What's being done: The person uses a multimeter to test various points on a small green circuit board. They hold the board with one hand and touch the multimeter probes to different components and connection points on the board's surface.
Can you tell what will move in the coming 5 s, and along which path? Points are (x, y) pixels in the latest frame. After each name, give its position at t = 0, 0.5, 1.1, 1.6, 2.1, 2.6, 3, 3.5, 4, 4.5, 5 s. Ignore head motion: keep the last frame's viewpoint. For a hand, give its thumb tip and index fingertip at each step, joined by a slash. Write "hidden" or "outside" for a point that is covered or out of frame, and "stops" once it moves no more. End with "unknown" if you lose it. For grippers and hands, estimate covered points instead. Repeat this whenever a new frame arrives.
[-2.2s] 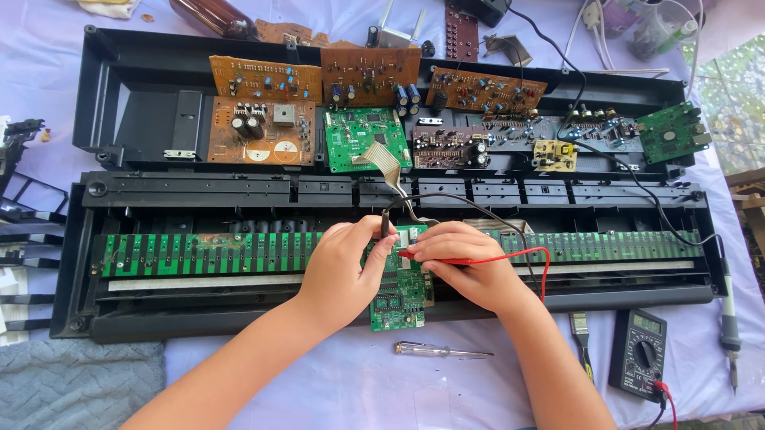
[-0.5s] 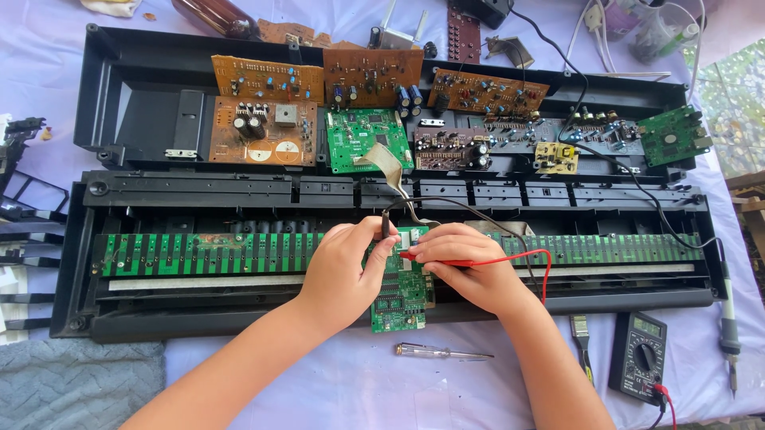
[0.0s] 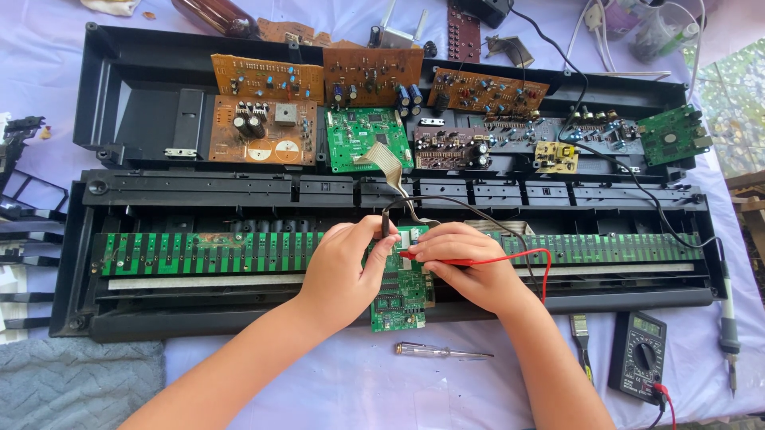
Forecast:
black multimeter probe: (385, 226) (385, 226) (386, 225) (385, 225) (386, 225) (386, 226) (384, 224) (385, 223) (372, 225) (356, 245) (355, 242)
red multimeter probe: (418, 257) (418, 257) (417, 256) (418, 257) (417, 256) (417, 257) (416, 257) (419, 260) (416, 269) (405, 280) (397, 278)
left hand: (390, 239)/(394, 235) (389, 238)/(393, 235) (391, 239)/(394, 235) (390, 238)/(394, 235) (390, 238)/(394, 234) (391, 238)/(394, 236) (388, 237)/(392, 235) (388, 239)/(391, 235) (384, 245)/(385, 240) (368, 256)/(369, 251) (365, 251)/(367, 249)
right hand: (422, 261)/(415, 260) (421, 261)/(415, 260) (422, 260)/(415, 260) (421, 260)/(414, 260) (421, 260)/(416, 261) (422, 260)/(414, 260) (423, 261)/(417, 260) (422, 263)/(417, 261) (416, 273)/(411, 266) (407, 291)/(400, 284) (402, 296)/(388, 290)

